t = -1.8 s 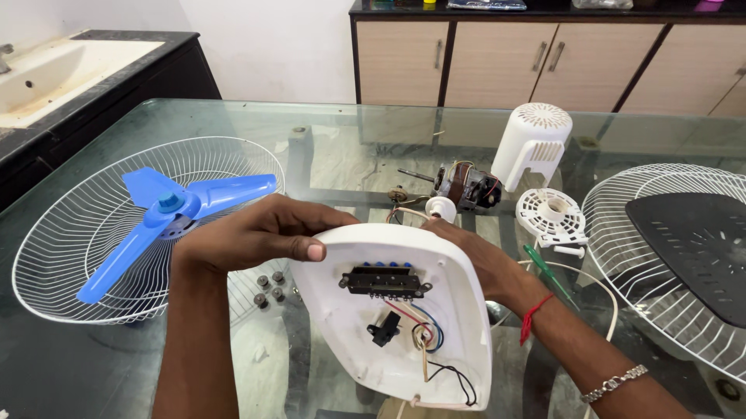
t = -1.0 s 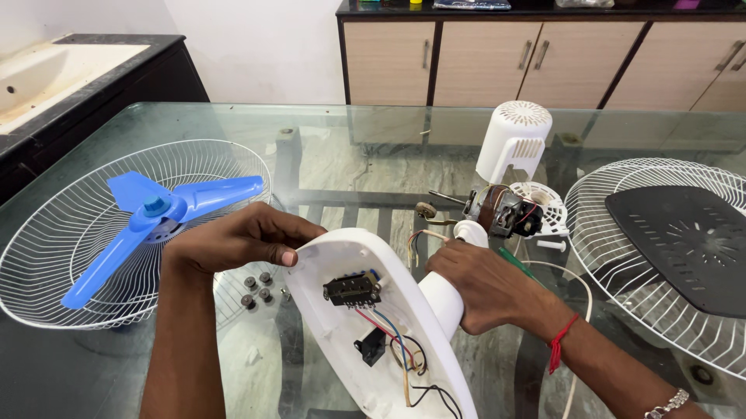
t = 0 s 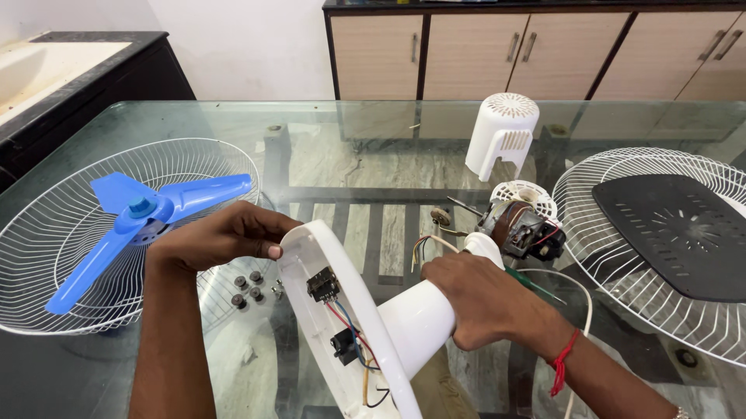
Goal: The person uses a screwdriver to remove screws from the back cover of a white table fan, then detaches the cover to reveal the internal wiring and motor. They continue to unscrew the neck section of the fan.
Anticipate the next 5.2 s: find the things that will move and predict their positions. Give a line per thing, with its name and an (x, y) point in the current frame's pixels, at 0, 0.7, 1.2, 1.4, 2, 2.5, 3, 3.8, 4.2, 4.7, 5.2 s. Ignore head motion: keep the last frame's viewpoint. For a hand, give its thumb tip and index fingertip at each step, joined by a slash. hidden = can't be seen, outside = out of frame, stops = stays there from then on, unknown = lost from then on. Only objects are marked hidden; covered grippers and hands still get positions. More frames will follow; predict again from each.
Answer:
white table fan body with motor: (394, 322) (389, 327) (388, 326) (387, 328) (388, 328) (384, 329) (391, 329) (391, 328) (384, 318) (373, 299) (369, 292)
left hand: (280, 253)/(305, 235) (278, 252)/(305, 228) (275, 252)/(302, 226) (275, 251)/(301, 227) (274, 251)/(300, 227) (272, 253)/(300, 229) (277, 254)/(305, 227) (308, 239)/(324, 228) (319, 232)/(332, 219) (325, 226)/(336, 217) (313, 193)/(320, 179)
right hand: (457, 318)/(447, 296) (499, 253)/(479, 215) (536, 219)/(507, 197) (532, 202)/(514, 186) (529, 184)/(521, 166) (507, 282)/(459, 239) (467, 322)/(445, 280) (484, 333)/(466, 300) (486, 333)/(472, 306) (481, 325)/(468, 302) (472, 319)/(466, 294)

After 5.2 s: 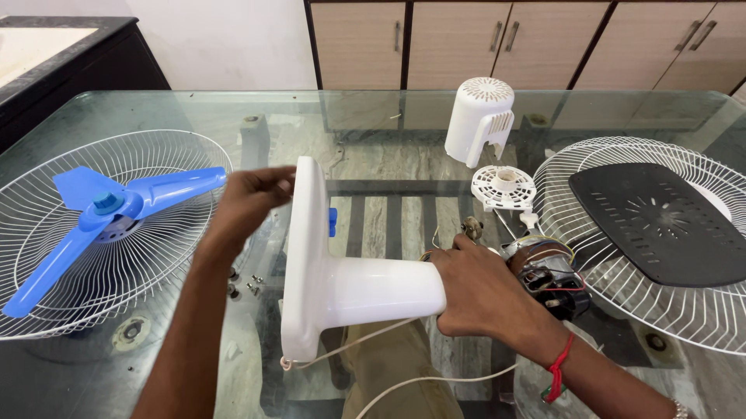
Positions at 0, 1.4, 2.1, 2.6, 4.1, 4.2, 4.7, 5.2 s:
white table fan body with motor: (350, 285) (339, 275) (308, 288) (308, 288) (308, 290) (308, 289) (305, 281) (297, 285)
green screwdriver: (548, 392) (548, 392) (548, 392) (548, 392) hidden hidden (507, 281) (473, 275)
left hand: (291, 184)/(298, 169) (417, 335)/(411, 290) (387, 362)/(393, 301) (388, 369)/(389, 305) (393, 363)/(394, 303) (392, 362)/(392, 303) (388, 354)/(397, 298) (383, 344)/(400, 286)
right hand: (454, 309)/(448, 285) (525, 284)/(532, 247) (558, 250)/(569, 221) (548, 253)/(531, 233) (565, 400)/(553, 389) (556, 402)/(543, 394) (513, 273)/(505, 246) (474, 267)/(469, 244)

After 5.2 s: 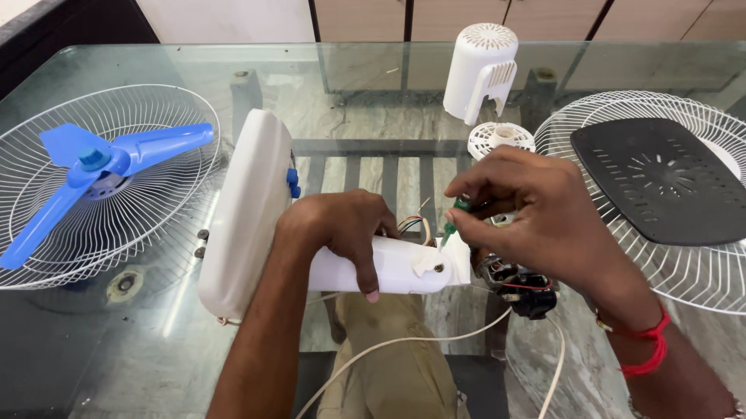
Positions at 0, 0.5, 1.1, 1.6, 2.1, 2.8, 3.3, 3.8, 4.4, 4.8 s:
white table fan body with motor: (280, 239) (280, 243) (294, 232) (302, 218) (298, 221) stops
green screwdriver: (453, 223) (452, 243) (448, 275) (447, 280) (451, 261) (462, 279) (464, 290) (466, 292) (472, 257) (465, 267)
left hand: (365, 297)/(387, 242) (391, 310)/(403, 271) (373, 320)/(418, 280) (399, 324)/(414, 285) (396, 322)/(412, 281) (394, 320)/(407, 280) (393, 321)/(402, 282) (394, 320)/(410, 277) (406, 298)/(420, 272) (405, 296)/(413, 275)
right hand: (457, 217)/(452, 193) (459, 233)/(460, 213) (450, 274)/(447, 251) (448, 290)/(449, 269) (439, 272)/(429, 249) (448, 302)/(448, 284) (452, 311)/(452, 295) (455, 322)/(448, 300) (450, 298)/(429, 265) (441, 301)/(430, 282)

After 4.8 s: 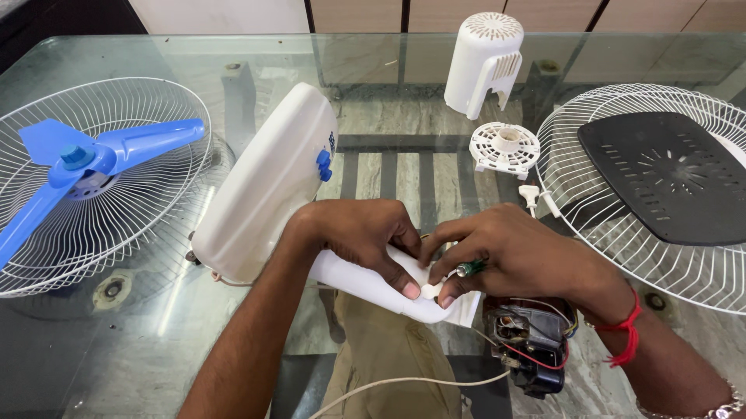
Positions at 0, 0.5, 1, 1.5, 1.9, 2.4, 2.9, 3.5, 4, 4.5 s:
green screwdriver: (470, 269) (468, 280) (470, 245) (464, 247) (490, 266) (484, 285) (475, 287) (441, 299) (439, 295) hidden
left hand: (407, 300)/(415, 276) (408, 308)/(411, 277) (408, 310)/(405, 275) (410, 308)/(413, 275) (410, 310)/(415, 273) (410, 314)/(416, 272) (410, 313)/(416, 271) (408, 312)/(413, 272) (384, 326)/(389, 288) (381, 320)/(391, 286)
right hand: (445, 305)/(433, 285) (471, 290)/(421, 288) (435, 273)/(416, 254) (437, 269)/(441, 219) (472, 288)/(486, 237) (481, 301)/(527, 260) (467, 304)/(511, 266) (477, 291)/(497, 286) (471, 290)/(478, 315) (437, 309)/(489, 317)

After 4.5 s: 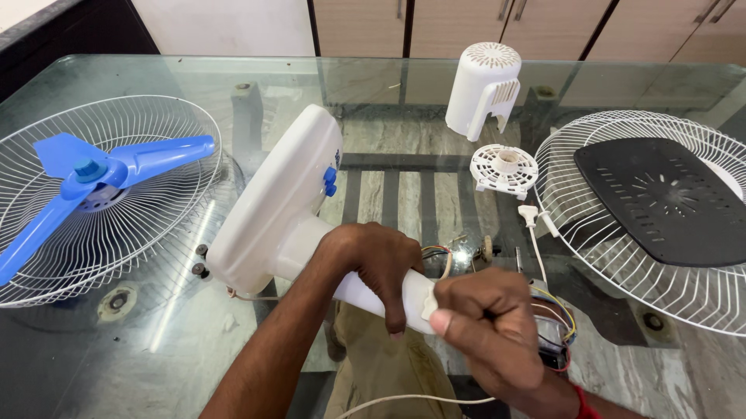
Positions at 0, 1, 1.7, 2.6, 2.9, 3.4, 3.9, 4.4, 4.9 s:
green screwdriver: hidden hidden (467, 322) (459, 328) (461, 322) (463, 313) (447, 318) stops
left hand: (389, 336)/(398, 303) (394, 333)/(411, 300) (400, 321)/(426, 281) (396, 336)/(423, 297) (395, 341)/(422, 297) (397, 341)/(424, 300) (396, 340)/(418, 301) stops
right hand: (448, 325)/(497, 334) (438, 322)/(488, 325) (456, 358)/(479, 317) (451, 359)/(492, 330) (454, 356)/(500, 341) (478, 337)/(478, 308) (466, 336)/(485, 326) (476, 316)/(461, 319) (460, 342)/(447, 309)

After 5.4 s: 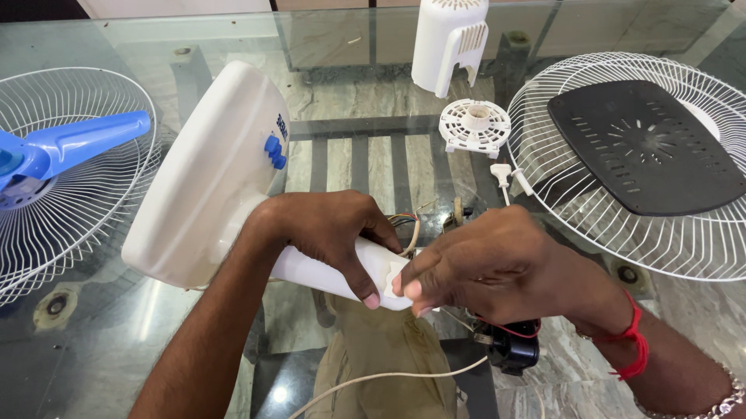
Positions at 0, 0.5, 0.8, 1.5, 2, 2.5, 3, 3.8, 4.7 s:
green screwdriver: (410, 283) (410, 284) (435, 281) hidden hidden (411, 282) (411, 282) (411, 283) hidden
right hand: (426, 310)/(419, 297) (418, 305)/(417, 277) (424, 308)/(412, 278) (421, 309)/(404, 285) (454, 287)/(409, 286) (428, 320)/(394, 280) (415, 307)/(389, 279) (412, 313)/(380, 270) (458, 295)/(397, 288)

